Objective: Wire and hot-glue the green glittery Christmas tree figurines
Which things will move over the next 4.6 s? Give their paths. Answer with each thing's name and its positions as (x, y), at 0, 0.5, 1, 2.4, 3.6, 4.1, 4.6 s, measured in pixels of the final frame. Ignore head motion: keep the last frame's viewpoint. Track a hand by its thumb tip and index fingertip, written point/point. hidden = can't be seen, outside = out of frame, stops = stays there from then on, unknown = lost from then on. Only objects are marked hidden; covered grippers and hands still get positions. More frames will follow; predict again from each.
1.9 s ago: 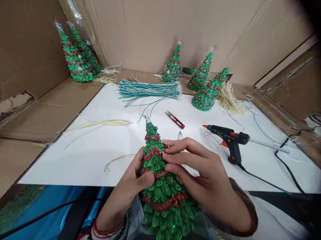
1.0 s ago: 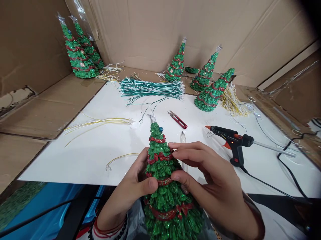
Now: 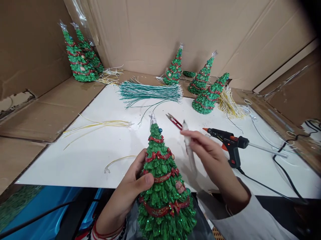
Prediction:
green glittery Christmas tree figurine: (162, 188) (162, 189) (161, 188) (160, 169) (158, 170) (158, 172) (152, 162)
white wrapped pointed tool: (190, 148) (213, 128) (210, 131) (241, 178) (232, 221) (242, 227) (248, 230)
left hand: (154, 174)/(160, 147) (153, 172)/(158, 145) (153, 172)/(159, 146) (156, 162)/(158, 137) (154, 179)/(151, 146) (157, 182)/(154, 147) (146, 168)/(147, 145)
right hand: (191, 142)/(178, 134) (189, 146)/(178, 148) (174, 152)/(169, 159) (187, 176)/(179, 174) (181, 179)/(174, 198) (183, 183)/(176, 200) (209, 198)/(202, 213)

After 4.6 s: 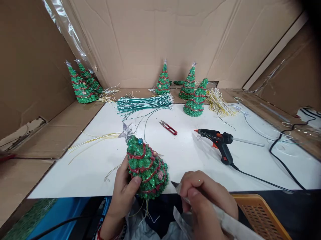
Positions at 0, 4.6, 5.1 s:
green glittery Christmas tree figurine: (144, 167) (157, 192) (155, 190)
white wrapped pointed tool: (216, 213) (178, 159) (178, 159)
left hand: (138, 172)/(140, 152) (136, 194)/(145, 160) (133, 190)/(145, 157)

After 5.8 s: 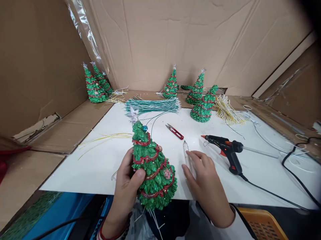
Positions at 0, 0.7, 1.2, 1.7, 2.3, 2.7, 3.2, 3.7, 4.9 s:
green glittery Christmas tree figurine: (150, 167) (150, 166) (149, 166) (148, 166) (149, 166) (155, 164) (158, 168) stops
white wrapped pointed tool: (188, 159) (203, 165) (194, 141) (186, 140) (191, 160) (204, 183) (222, 199) (226, 202) (228, 206)
left hand: (141, 167)/(143, 145) (139, 164)/(145, 146) (140, 161)/(144, 144) (140, 162)/(143, 145) (144, 165)/(146, 146) (150, 171)/(150, 146) (154, 177)/(152, 148) stops
right hand: (186, 164)/(185, 153) (189, 155)/(192, 133) (162, 152)/(150, 158) (156, 152)/(151, 166) (157, 164)/(154, 171) (169, 172)/(166, 185) (174, 172)/(177, 192) stops

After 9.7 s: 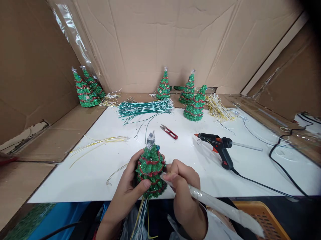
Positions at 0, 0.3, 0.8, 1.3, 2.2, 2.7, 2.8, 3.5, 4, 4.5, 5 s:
green glittery Christmas tree figurine: (151, 170) (151, 170) (151, 170) (151, 170) (142, 167) (138, 166) (138, 166) (140, 167) stops
white wrapped pointed tool: (210, 201) (209, 200) (209, 200) (209, 200) (193, 203) (173, 195) (172, 194) (170, 194) (159, 191) (154, 193) (147, 194)
left hand: (148, 177)/(145, 150) (148, 177)/(145, 150) (148, 177)/(145, 151) (148, 178)/(146, 150) (134, 172)/(135, 150) (128, 170)/(133, 149) (129, 170)/(132, 149) (131, 172)/(132, 151) (129, 173)/(130, 152) (134, 173)/(136, 151) (136, 175)/(135, 153)
right hand: (167, 170)/(171, 189) (166, 170)/(172, 189) (166, 169)/(172, 190) (166, 170)/(172, 190) (160, 176)/(165, 181) (157, 180)/(152, 178) (158, 180)/(153, 181) (159, 180)/(156, 185) (155, 168)/(147, 168) (151, 170)/(146, 171) (152, 171)/(146, 171)

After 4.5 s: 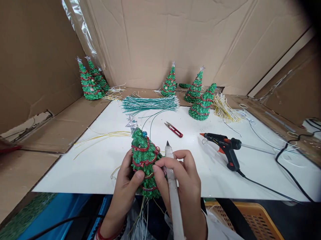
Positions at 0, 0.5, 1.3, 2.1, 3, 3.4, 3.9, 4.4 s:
white wrapped pointed tool: (174, 191) (165, 191) (175, 169) (174, 158) stops
red thread snips: (174, 129) (174, 129) (174, 129) (175, 141) (181, 186) (179, 182) (173, 182) (173, 183)
right hand: (158, 166)/(154, 166) (159, 167)/(154, 167) (180, 162)/(163, 150) (172, 142)/(171, 138) (170, 196)/(167, 171) (168, 185)/(165, 181) (165, 184)/(162, 187) (164, 185)/(161, 185)

